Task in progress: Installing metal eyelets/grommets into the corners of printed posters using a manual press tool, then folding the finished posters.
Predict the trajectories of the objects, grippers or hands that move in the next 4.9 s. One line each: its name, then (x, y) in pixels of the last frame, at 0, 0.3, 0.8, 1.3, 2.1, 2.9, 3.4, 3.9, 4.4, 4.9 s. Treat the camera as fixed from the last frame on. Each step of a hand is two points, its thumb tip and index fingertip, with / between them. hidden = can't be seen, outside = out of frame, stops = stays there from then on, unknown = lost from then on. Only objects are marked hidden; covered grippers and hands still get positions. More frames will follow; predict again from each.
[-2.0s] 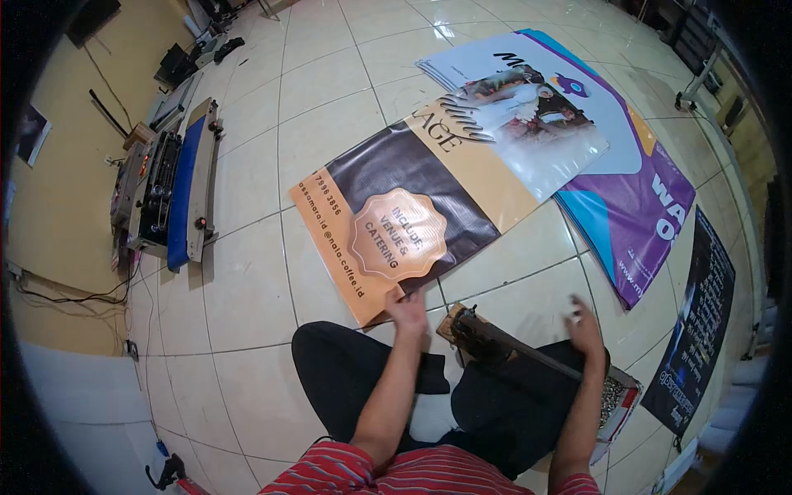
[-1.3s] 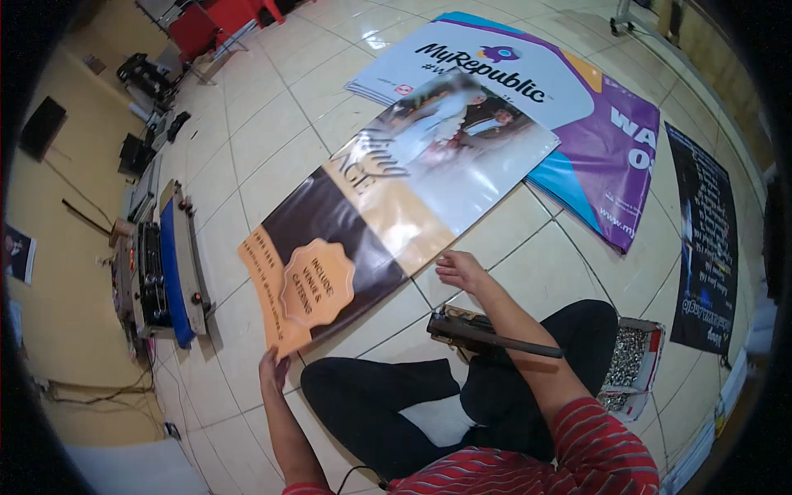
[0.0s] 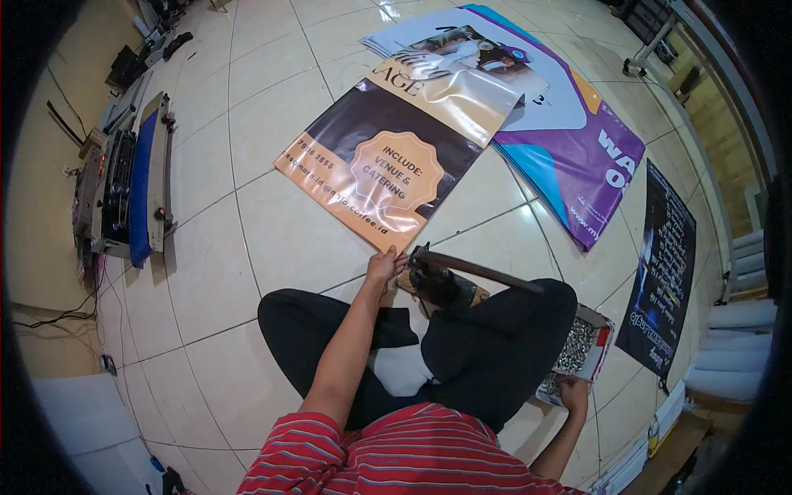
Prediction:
orange and brown wedding poster: (427, 111) (426, 111) (413, 114) (311, 191) (267, 143) (285, 155) (283, 160) (273, 155) (279, 161) (272, 176)
black manual eyelet press: (436, 280) (436, 280) (436, 280) (436, 280) (433, 281) (434, 254) stops
cardboard box of metal eyelets: (575, 353) (575, 353) (575, 353) (575, 353) (575, 353) (575, 353) (589, 340) (595, 336) (583, 337) (583, 337)
left hand: (393, 245)/(400, 253) (386, 242)/(393, 245) (312, 228)/(316, 227) (233, 342)/(237, 341) (361, 212)/(359, 210) (321, 242)/(327, 243) (348, 243)/(345, 244) (327, 254)/(323, 257) (372, 249)/(378, 252) (283, 279)/(285, 272)
right hand: (563, 384)/(565, 383) (546, 389)/(549, 379) (572, 301)/(571, 299) (408, 189)/(410, 185) (439, 298)/(443, 271) (603, 295)/(607, 287) (565, 310)/(568, 302) (576, 313)/(579, 308) (592, 314)/(594, 309) (476, 231)/(473, 228)

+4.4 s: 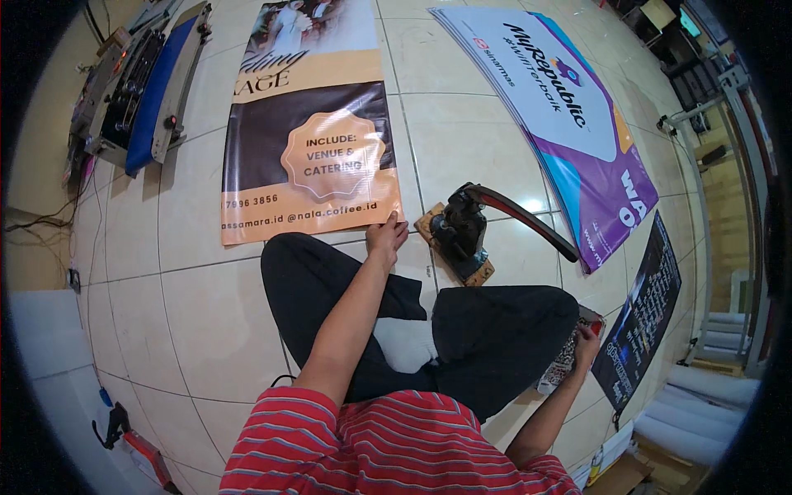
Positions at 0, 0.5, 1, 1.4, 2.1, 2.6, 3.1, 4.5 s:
black manual eyelet press: (462, 229) (462, 229) (473, 231) (471, 229) (454, 231) (457, 225) (459, 230) (405, 226)
left hand: (392, 212)/(396, 217) (306, 219)/(308, 212) (239, 280)/(220, 274) (235, 277)/(216, 271) (400, 222)/(391, 207) (388, 226)/(386, 219) (354, 203)/(353, 202) (376, 220)/(376, 219)
right hand: (578, 333)/(580, 328) (502, 224)/(498, 220) (459, 221)/(454, 221) (495, 248)/(486, 232) (460, 248)/(459, 234) (459, 243)/(458, 216) (455, 228)/(457, 221) (590, 324)/(598, 314)

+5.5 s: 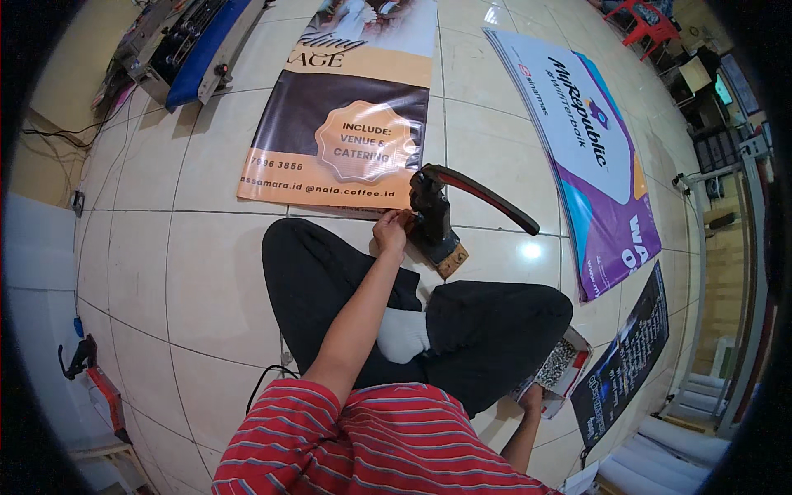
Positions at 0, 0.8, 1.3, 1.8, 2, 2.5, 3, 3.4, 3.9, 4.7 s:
orange and brown wedding poster: (354, 84) (348, 90) (350, 88) (343, 92) (339, 97) (339, 99) (348, 99) (353, 99) (357, 93) (360, 103)
left hand: (408, 210)/(407, 211) (407, 210)/(408, 210) (409, 210)/(408, 216) (412, 213)/(409, 216) (415, 214)/(412, 217) (414, 214)/(412, 217) (412, 215)/(410, 217) (409, 211)/(407, 213) (402, 212)/(402, 213) (496, 189)/(501, 154)
right hand: (524, 377)/(522, 371) (528, 388)/(530, 386) (567, 349)/(568, 350) (442, 197)/(441, 188) (443, 196)/(441, 188) (451, 189)/(449, 180) (516, 170)/(502, 171) (503, 221)/(496, 219) (498, 227)/(491, 220) (542, 219)/(562, 208)

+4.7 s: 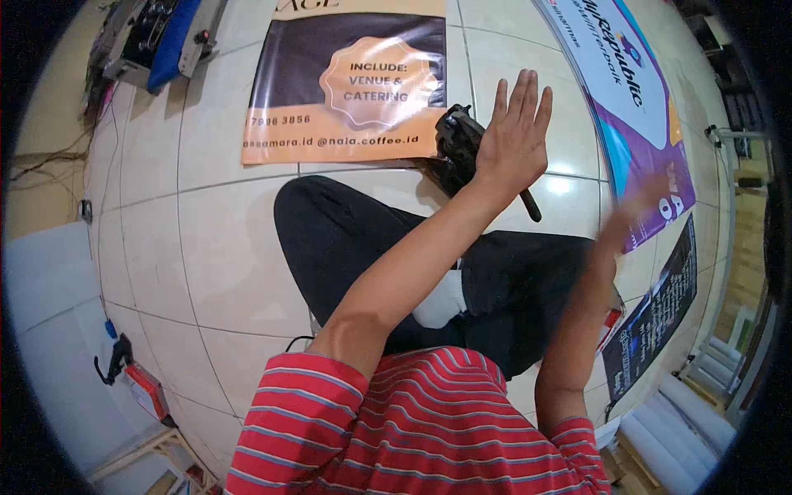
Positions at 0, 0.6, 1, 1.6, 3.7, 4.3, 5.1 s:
orange and brown wedding poster: (356, 43) (356, 43) (379, 29) (365, 16) (362, 24) stops
black manual eyelet press: (463, 151) (477, 169) (463, 160) (463, 160) (479, 164) (471, 161) (471, 161)
left hand: (543, 133)/(548, 91) (461, 117)/(459, 92) (421, 156)/(426, 146) (381, 144)/(356, 132) (441, 156)/(439, 158) (441, 152)/(435, 154) (442, 155)/(441, 159)
right hand: (592, 169)/(613, 157) (559, 156)/(560, 144) (617, 258)/(626, 249) (572, 325)/(576, 321) (472, 179)/(475, 169) (583, 332)/(582, 337) (556, 340)/(556, 333)

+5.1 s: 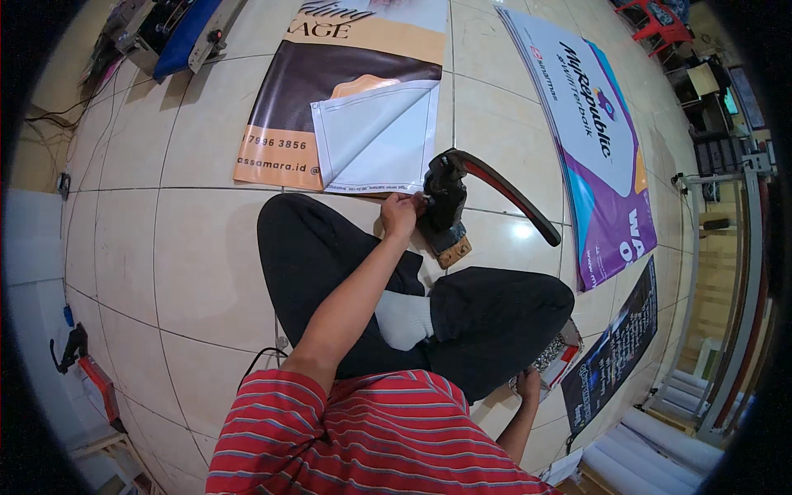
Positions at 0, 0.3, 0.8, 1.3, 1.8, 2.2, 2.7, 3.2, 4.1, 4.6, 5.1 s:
orange and brown wedding poster: (361, 64) (362, 63) (359, 65) (356, 66) (355, 71) (352, 79) (345, 86) (357, 79) (364, 72) stops
left hand: (417, 192)/(415, 196) (413, 188)/(413, 192) (420, 191)/(420, 197) (420, 192)/(418, 196) (420, 192)/(420, 197) (427, 196)/(425, 200) (425, 196)/(422, 200) (423, 196)/(423, 201) (462, 221)/(462, 216) (525, 189)/(531, 162) (525, 195)/(530, 162)
right hand: (517, 372)/(516, 366) (515, 365)/(514, 360) (514, 372)/(515, 365) (517, 379)/(516, 373) (571, 304)/(570, 302) (461, 179)/(459, 178) (455, 179)/(450, 180) (548, 158)/(525, 168) (517, 221)/(520, 204) (548, 240)/(560, 230) (530, 222)/(540, 216)

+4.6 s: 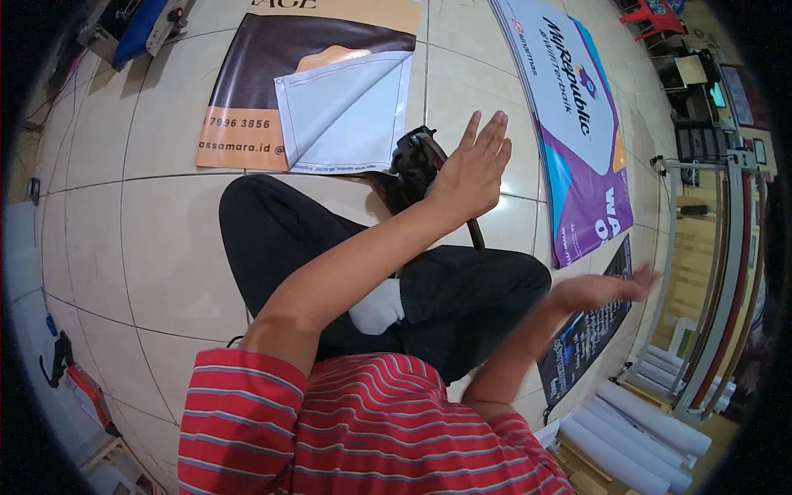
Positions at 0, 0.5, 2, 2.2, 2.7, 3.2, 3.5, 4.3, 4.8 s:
orange and brown wedding poster: (324, 47) (324, 47) (363, 33) (355, 32) (364, 43) (308, 26) (275, 32) (222, 130) (353, 89)
black manual eyelet press: (417, 167) (422, 165) (546, 266) (548, 281) (556, 302) (562, 311) stops
cardboard box of metal eyelets: (524, 341) (524, 341) (524, 341) (524, 341) (524, 341) (504, 342) (508, 367) (550, 338) (550, 338)
left hand: (498, 170)/(505, 142) (498, 175)/(504, 141) (328, 161)/(320, 150) (366, 191)/(353, 184) (331, 145)/(342, 151) (216, 118)/(226, 114) (155, 181)/(160, 182) (134, 314)/(137, 308) (150, 201)/(148, 202)
right hand: (520, 219)/(533, 209) (502, 203)/(513, 196) (549, 272)/(548, 258) (547, 283)/(545, 275) (544, 307)/(546, 297) (518, 342)/(526, 334) (524, 382)/(532, 382) (401, 83)/(417, 71) (549, 170)/(554, 165)

